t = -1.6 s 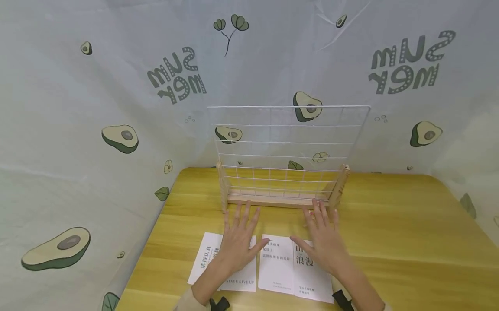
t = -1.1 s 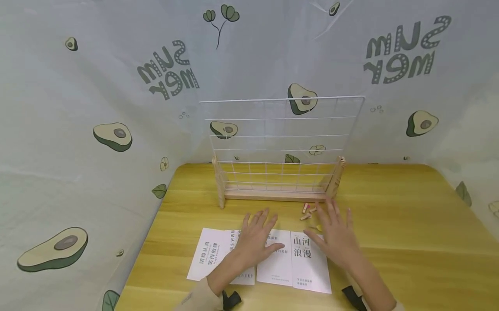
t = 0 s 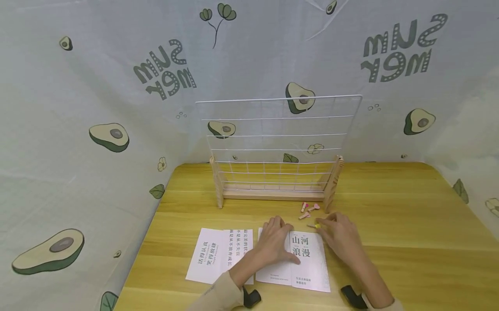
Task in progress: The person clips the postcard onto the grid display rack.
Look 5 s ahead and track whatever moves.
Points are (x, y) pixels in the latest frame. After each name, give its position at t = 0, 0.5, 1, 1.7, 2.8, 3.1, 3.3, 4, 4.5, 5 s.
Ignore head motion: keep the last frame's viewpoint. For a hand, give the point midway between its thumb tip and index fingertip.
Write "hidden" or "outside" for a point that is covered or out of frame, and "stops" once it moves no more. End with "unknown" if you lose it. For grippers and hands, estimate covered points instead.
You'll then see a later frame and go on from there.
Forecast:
white postcard with large 山河浪漫 characters: (310, 261) (310, 261) (309, 264) (301, 252) (305, 166) (310, 151) (311, 144) (309, 130) stops
wooden clip with yellow heart: (315, 226) (316, 228) (321, 227) (323, 226) (321, 224) (319, 225) (319, 225) (321, 201) (351, 138) (350, 125)
left hand: (307, 247) (307, 249) (306, 244) (300, 226) (303, 146) (308, 131) (309, 124) (308, 109) (308, 105) (307, 105)
right hand: (328, 227) (329, 231) (335, 230) (334, 229) (332, 227) (331, 227) (331, 228) (336, 205) (370, 144) (371, 130)

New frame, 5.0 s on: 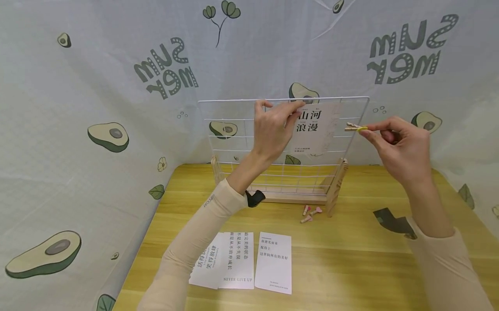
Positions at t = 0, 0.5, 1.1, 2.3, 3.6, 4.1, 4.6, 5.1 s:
white postcard with large 山河浪漫 characters: (314, 129) (309, 131) (270, 130) (226, 127) stops
wooden clip with yellow heart: (356, 128) (352, 129) (311, 128) (249, 118) stops
left hand: (313, 106) (310, 108) (263, 107) (212, 105) (241, 172) (269, 235) (274, 243) (275, 234)
right hand: (378, 133) (373, 134) (329, 131) (263, 119) (304, 176) (314, 219) (313, 224) (318, 225)

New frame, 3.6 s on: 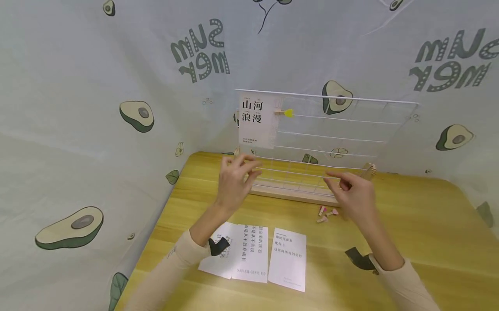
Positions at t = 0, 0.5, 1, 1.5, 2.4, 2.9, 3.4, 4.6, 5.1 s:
white portrait postcard with three small text lines: (288, 259) (288, 259) (289, 260) (291, 257) (303, 230) (329, 169) (350, 133) stops
wooden clip with pink heart: (322, 219) (322, 219) (324, 224) (325, 228) (341, 213) (377, 184) (389, 152) (379, 122) (379, 121)
left hand: (272, 167) (288, 233) (293, 242) (295, 233) (305, 209) (332, 148) (356, 112) (359, 102) (359, 101)
right hand: (335, 177) (335, 221) (335, 226) (339, 228) (360, 216) (399, 191) (415, 158) (407, 125) (405, 124)

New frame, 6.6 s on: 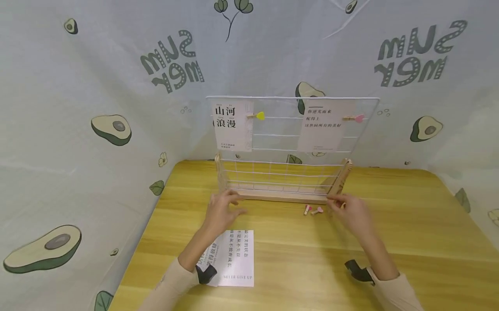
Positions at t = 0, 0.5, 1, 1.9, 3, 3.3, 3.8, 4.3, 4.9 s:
white NEVER GIVE UP postcard: (237, 257) (237, 257) (237, 257) (241, 251) (248, 184) (246, 176) (249, 174) stops
wooden clip with pale pink heart: (317, 211) (318, 211) (314, 217) (316, 213) (312, 212) (311, 209) (307, 196) (285, 174) (276, 166)
left hand: (255, 207) (244, 239) (243, 238) (245, 226) (234, 184) (231, 178) (235, 177) stops
right hand: (339, 201) (327, 213) (324, 221) (325, 213) (324, 212) (322, 209) (317, 196) (298, 177) (288, 166)

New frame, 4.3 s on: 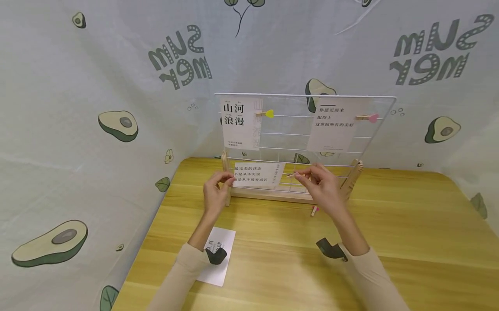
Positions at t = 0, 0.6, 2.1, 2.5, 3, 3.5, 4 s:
wooden clip with pale pink heart: (293, 175) (284, 166) (281, 162) stops
left hand: (243, 177) (245, 176) (248, 173) (244, 189) (229, 228) (226, 239) (229, 238)
right hand: (306, 177) (296, 166) (288, 160) (291, 159) (323, 189) (320, 213) (319, 216)

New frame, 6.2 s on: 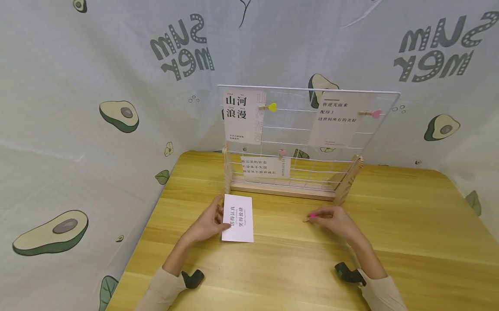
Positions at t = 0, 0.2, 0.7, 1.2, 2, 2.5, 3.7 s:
white postcard with two bold text lines: (238, 219) (238, 217) (238, 221) (256, 226) (311, 178) (320, 171) (323, 169)
wooden clip with hot pink heart: (310, 217) (309, 217) (309, 218) (317, 216) (330, 208) (331, 206) (343, 161)
left hand: (235, 212) (237, 211) (237, 213) (254, 214) (312, 170) (322, 163) (322, 159)
right hand: (319, 220) (318, 220) (320, 221) (329, 218) (341, 211) (343, 208) (356, 164)

